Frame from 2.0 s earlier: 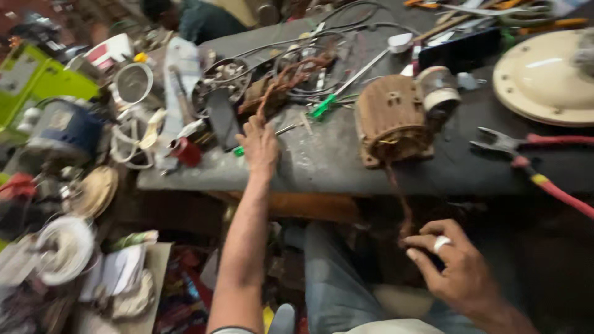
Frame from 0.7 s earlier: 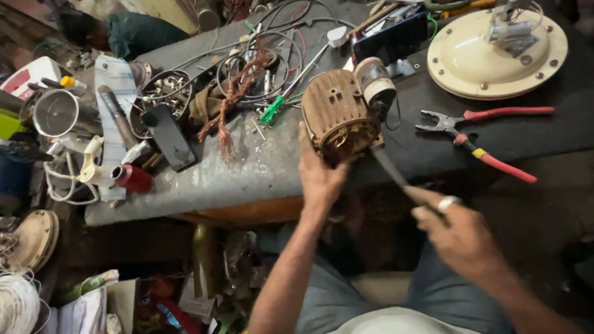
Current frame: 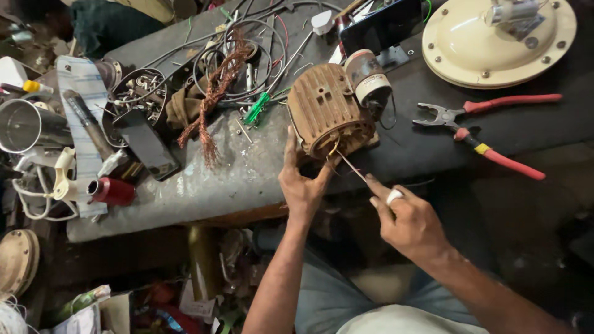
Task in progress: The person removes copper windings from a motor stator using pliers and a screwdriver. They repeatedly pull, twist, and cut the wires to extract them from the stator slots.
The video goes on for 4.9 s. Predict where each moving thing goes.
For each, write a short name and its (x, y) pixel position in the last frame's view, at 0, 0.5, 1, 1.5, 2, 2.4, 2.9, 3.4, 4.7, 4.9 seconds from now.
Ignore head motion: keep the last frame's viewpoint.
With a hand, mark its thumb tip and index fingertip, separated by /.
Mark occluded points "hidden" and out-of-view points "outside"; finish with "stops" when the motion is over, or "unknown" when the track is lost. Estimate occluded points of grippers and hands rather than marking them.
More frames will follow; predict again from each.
red-handled pliers: (466, 124) (466, 124) (466, 124) (466, 124) (466, 124) (475, 118) (476, 164) (371, 184) (328, 208) (324, 232)
short green-handled screwdriver: (371, 186) (369, 178) (351, 191) (357, 176) (438, 170) (403, 81) stops
left hand: (336, 158)/(288, 125) (331, 160)/(287, 127) (327, 157)/(286, 126) (327, 155)/(290, 129) (327, 153)/(292, 128) (337, 158)/(290, 122) (334, 156)/(291, 117) (335, 160)/(294, 122) (325, 103)/(312, 69) (320, 103)/(310, 69)
right hand: (377, 201)/(372, 179) (381, 194)/(372, 175) (356, 203)/(348, 187) (370, 195)/(361, 174) (422, 188)/(434, 165) (451, 127)/(472, 100) (481, 191)/(486, 161) (376, 195)/(376, 196) (322, 229)/(322, 223) (332, 244)/(329, 240)

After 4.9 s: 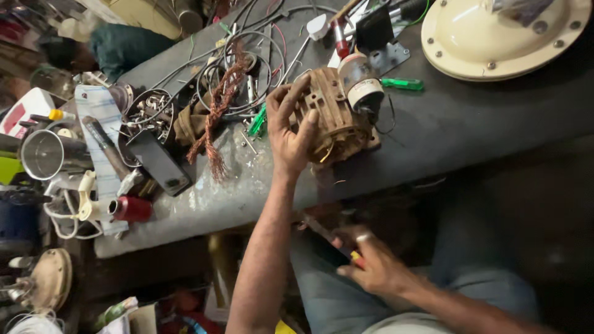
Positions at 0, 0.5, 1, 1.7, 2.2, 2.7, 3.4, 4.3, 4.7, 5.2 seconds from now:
rusty motor stator with capacitor: (329, 115) (324, 113) (324, 113) (329, 108) (324, 117) (332, 112) (336, 106) (342, 115) (335, 107) (329, 115)
red-handled pliers: (339, 244) (354, 194) (357, 189) (342, 176) (389, 196) (377, 163) (371, 188) (370, 222) (359, 194) (351, 200)
left hand: (320, 116)/(306, 83) (311, 119)/(300, 85) (308, 118)/(298, 84) (309, 116)/(298, 83) (322, 163)/(302, 158) (332, 173)/(328, 165) (338, 174)/(333, 163) (342, 155)/(347, 149) (333, 160)/(330, 159) (333, 164)/(330, 169)
right hand: (348, 256)/(345, 252) (376, 198)/(365, 218) (373, 191)/(365, 209) (349, 207)/(353, 193) (402, 229)/(401, 198) (393, 188)/(394, 170) (382, 212)/(378, 200) (374, 208)/(346, 213) (374, 200)/(365, 205) (359, 213)/(342, 214)

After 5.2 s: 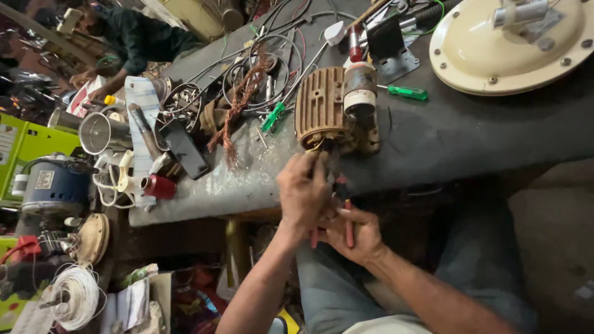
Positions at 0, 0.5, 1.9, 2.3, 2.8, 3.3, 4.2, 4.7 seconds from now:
rusty motor stator with capacitor: (327, 109) (325, 108) (313, 130) (324, 123) (326, 118) (330, 120) (338, 115) (339, 113)
red-handled pliers: (336, 190) (325, 193) (338, 192) (367, 194) (431, 166) (443, 119) stops
copper winding strand: hidden hidden hidden hidden hidden (357, 187) (365, 176) (358, 223)
left hand: (324, 155)/(322, 160) (313, 155)/(309, 153) (315, 167)/(267, 122) (320, 171)/(317, 175) (330, 174)/(339, 176) (345, 162)/(355, 161) (351, 157)/(358, 155) (353, 159)/(360, 158)
right hand: (346, 204)/(329, 203) (331, 211)/(316, 208) (341, 219)/(364, 195) (379, 222)/(379, 220) (452, 201)/(454, 195) (355, 182)/(358, 171) (369, 181)/(371, 185) (350, 206)/(351, 193)

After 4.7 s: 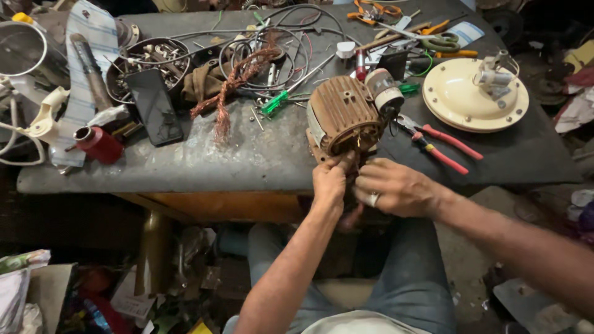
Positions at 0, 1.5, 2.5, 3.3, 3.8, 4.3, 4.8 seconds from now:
rusty motor stator with capacitor: (343, 115) (342, 121) (342, 113) (314, 149) (315, 135) (310, 124) (319, 112)
red-handled pliers: (424, 136) (424, 136) (424, 136) (424, 136) (424, 136) (424, 136) (422, 120)
copper winding strand: (353, 209) (362, 173) (367, 193) hidden hidden hidden hidden
left hand: (351, 155)/(354, 156) (348, 160)/(352, 165) (333, 146)/(319, 146) (302, 130)/(265, 115) (292, 138)/(272, 131) (322, 143)/(274, 141) (326, 165)/(310, 158)
right hand: (361, 188)/(363, 177) (367, 181)/(368, 182) (503, 184)/(461, 144) (328, 188)/(369, 154) (341, 108)/(332, 102) (324, 90)/(321, 88) (418, 136)/(433, 120)

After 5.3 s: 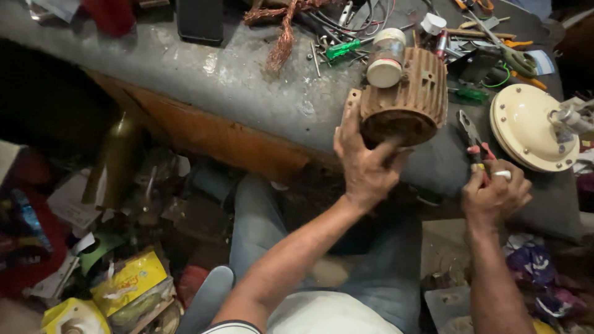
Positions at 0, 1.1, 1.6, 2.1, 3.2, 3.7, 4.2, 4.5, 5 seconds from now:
rusty motor stator with capacitor: (405, 96) (412, 99) (415, 100) (420, 109) (412, 102) (433, 99) (432, 100) (427, 97) (403, 100)
red-handled pliers: (479, 153) (479, 156) (474, 163) (406, 220) (391, 190) (354, 184) (325, 234) (345, 224) (394, 252)
left hand: (405, 152)/(400, 139) (407, 145)/(411, 138) (419, 151)/(413, 135) (397, 153)/(401, 147) (389, 151)/(391, 146) (402, 130)/(398, 105) (456, 97)/(453, 75) (401, 124)/(392, 113) (391, 147)/(393, 139)
right hand: (478, 173)/(487, 170) (477, 181)/(484, 178) (480, 177)/(484, 182) (426, 245)/(402, 226) (420, 208)/(409, 216) (356, 195)/(361, 184) (338, 239)/(337, 221) (351, 242)/(353, 231) (404, 267)/(394, 267)

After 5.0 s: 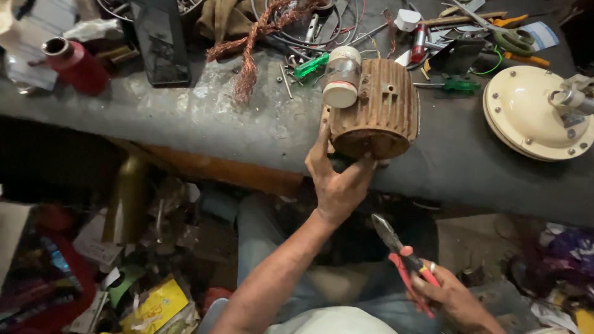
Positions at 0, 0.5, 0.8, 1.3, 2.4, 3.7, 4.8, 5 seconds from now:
rusty motor stator with capacitor: (374, 109) (371, 118) (387, 110) (387, 110) (382, 128) (367, 121) (373, 113) (375, 112)
red-handled pliers: (404, 257) (456, 204) (457, 159) (454, 166) (456, 151) stops
short green-handled screwdriver: (449, 85) (449, 85) (449, 85) (449, 85) (451, 95) (441, 220) (414, 193) (411, 189)
left hand: (371, 161)/(369, 153) (375, 175)/(369, 160) (318, 117)/(313, 115) (296, 79)/(303, 71) (346, 75)/(357, 82) (385, 173)/(371, 161) (384, 162)/(379, 151) (384, 162)/(380, 151)
right hand: (414, 274)/(405, 273) (456, 236)/(466, 222) (467, 175)/(480, 171) (457, 185)/(483, 166) (415, 107)/(419, 89) (437, 242)/(439, 217) (409, 216)/(408, 192) (411, 213)/(408, 188)

